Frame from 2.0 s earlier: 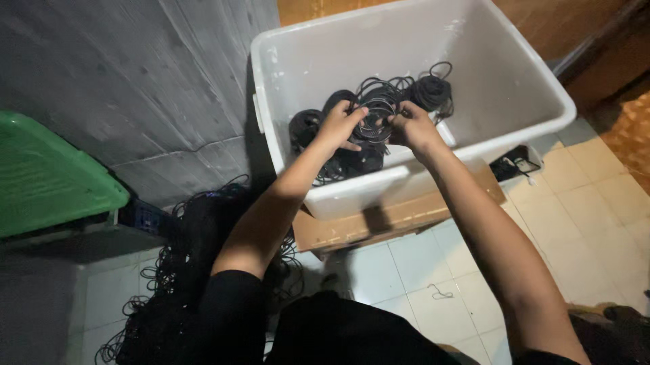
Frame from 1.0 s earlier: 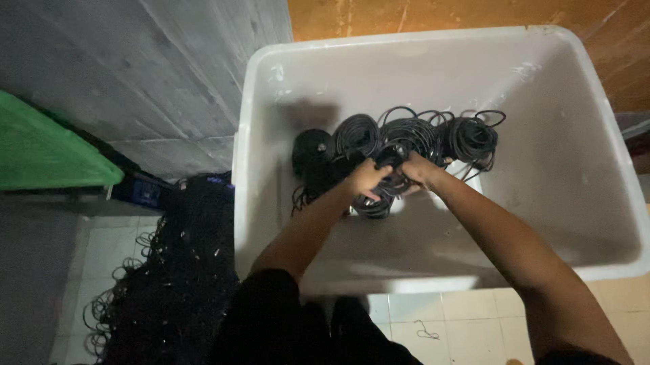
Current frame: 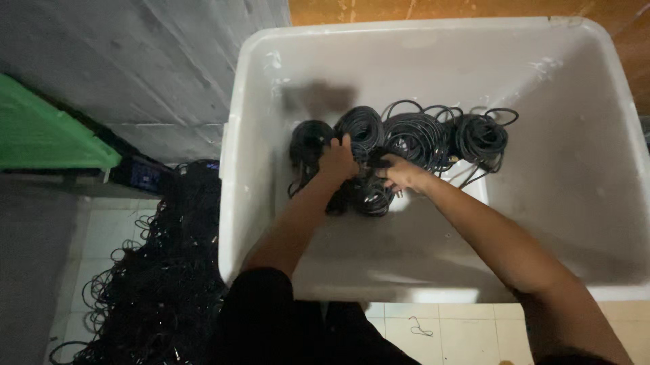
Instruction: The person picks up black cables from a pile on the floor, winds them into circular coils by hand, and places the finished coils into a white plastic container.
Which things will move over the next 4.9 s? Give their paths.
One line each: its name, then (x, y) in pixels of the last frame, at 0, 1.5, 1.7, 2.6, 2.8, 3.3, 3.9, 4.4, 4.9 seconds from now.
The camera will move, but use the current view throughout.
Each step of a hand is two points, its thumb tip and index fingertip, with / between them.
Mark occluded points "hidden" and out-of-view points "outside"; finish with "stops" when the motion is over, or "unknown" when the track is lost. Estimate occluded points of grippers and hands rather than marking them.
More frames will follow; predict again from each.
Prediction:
left hand: (357, 166)/(344, 137) outside outside outside outside outside outside outside outside
right hand: (379, 173)/(383, 158) outside outside outside outside outside outside outside outside

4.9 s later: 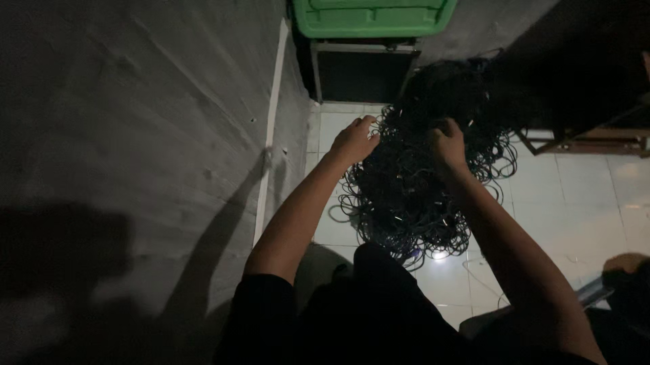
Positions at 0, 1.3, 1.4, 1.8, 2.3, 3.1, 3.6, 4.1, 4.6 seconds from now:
loosely looped black cable: hidden hidden hidden hidden hidden (417, 113) (410, 122) (430, 98) (435, 82)
left hand: (378, 136)/(372, 119) (408, 67)/(413, 58) (404, 63)/(408, 56) (404, 66)/(409, 65) (417, 85)/(419, 83) (414, 118)/(417, 103) (412, 117)/(409, 117) (430, 76)/(428, 81) (417, 57)/(415, 62)
right hand: (433, 131)/(444, 118) (451, 108)/(454, 107) (445, 110)/(448, 111) (432, 105)/(432, 106) (431, 116)/(434, 120) (417, 113)/(427, 111) (415, 116)/(416, 122) (447, 101)/(435, 105) (465, 84)/(462, 88)

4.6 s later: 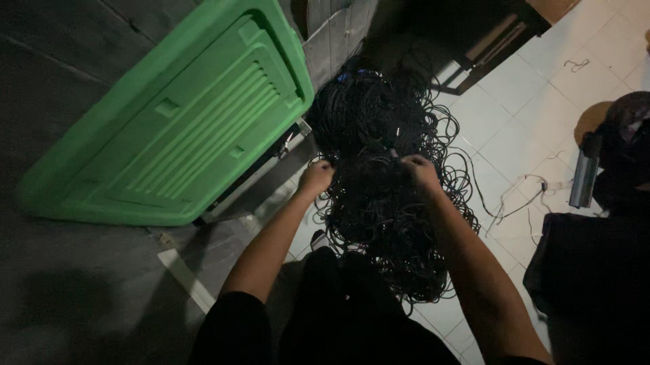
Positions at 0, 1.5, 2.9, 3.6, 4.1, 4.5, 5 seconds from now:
loosely looped black cable: (371, 177) (408, 154) (383, 169) (399, 155) (380, 169) (372, 176) (382, 168)
left hand: (332, 168)/(331, 167) (386, 185)/(386, 156) (376, 169)/(371, 155) (387, 161)/(383, 149) (376, 140)/(382, 154) (374, 172)/(376, 163) (364, 147)/(361, 153)
right hand: (402, 161)/(400, 162) (467, 103)/(464, 98) (397, 152)/(396, 158) (417, 146)/(426, 136) (391, 176)/(392, 144) (385, 176)/(389, 152) (416, 160)/(411, 154)

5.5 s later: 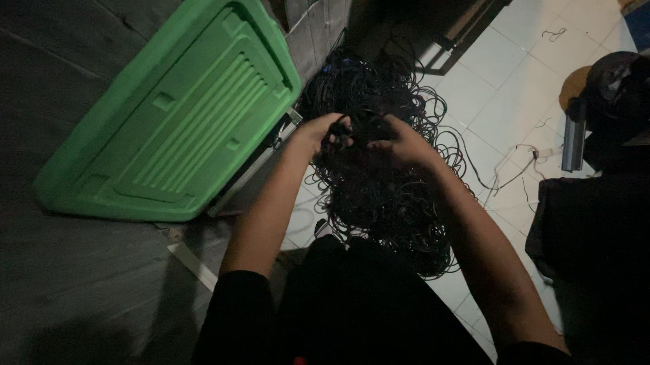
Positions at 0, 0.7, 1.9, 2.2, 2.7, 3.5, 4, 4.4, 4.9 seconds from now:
loosely looped black cable: (361, 140) (378, 140) (376, 143) (377, 145) (374, 144) (380, 136) (381, 132) (382, 135) (385, 138)
left hand: (349, 118)/(349, 128) (359, 116)/(355, 116) (353, 128)/(354, 130) (368, 132)/(355, 133) (362, 129)/(355, 131) (367, 131)/(364, 129) (364, 131)/(361, 129) (367, 129)/(367, 119) (369, 143)/(370, 134)
right hand: (374, 146)/(376, 126) (382, 128)/(375, 131) (384, 134)/(384, 124) (381, 133)/(380, 123) (382, 131)/(382, 122) (390, 117)/(389, 124) (394, 112)/(391, 118) (389, 120)/(386, 121) (389, 121)/(384, 125)

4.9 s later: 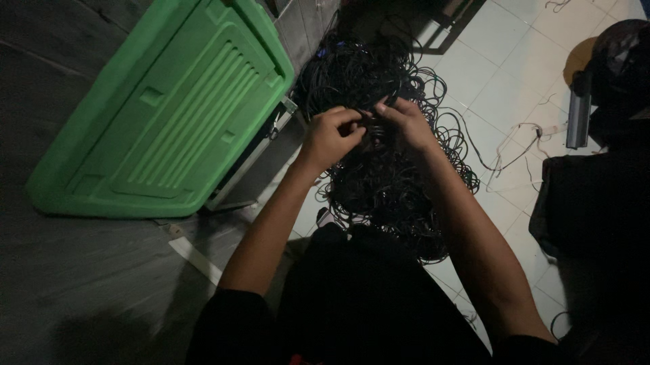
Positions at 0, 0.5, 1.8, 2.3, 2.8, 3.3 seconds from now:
loosely looped black cable: (377, 124) (376, 125) (373, 111) (371, 108) (366, 115) (361, 119)
left hand: (361, 130)/(361, 120) (363, 130)/(361, 124) (339, 107)/(336, 104) (361, 113)/(357, 112) (343, 113)/(339, 107) (314, 83)/(313, 80)
right hand: (380, 105)/(376, 109) (378, 106)/(375, 111) (385, 92)/(393, 103) (380, 104)/(384, 97) (383, 115)/(382, 95) (378, 129)/(372, 109)

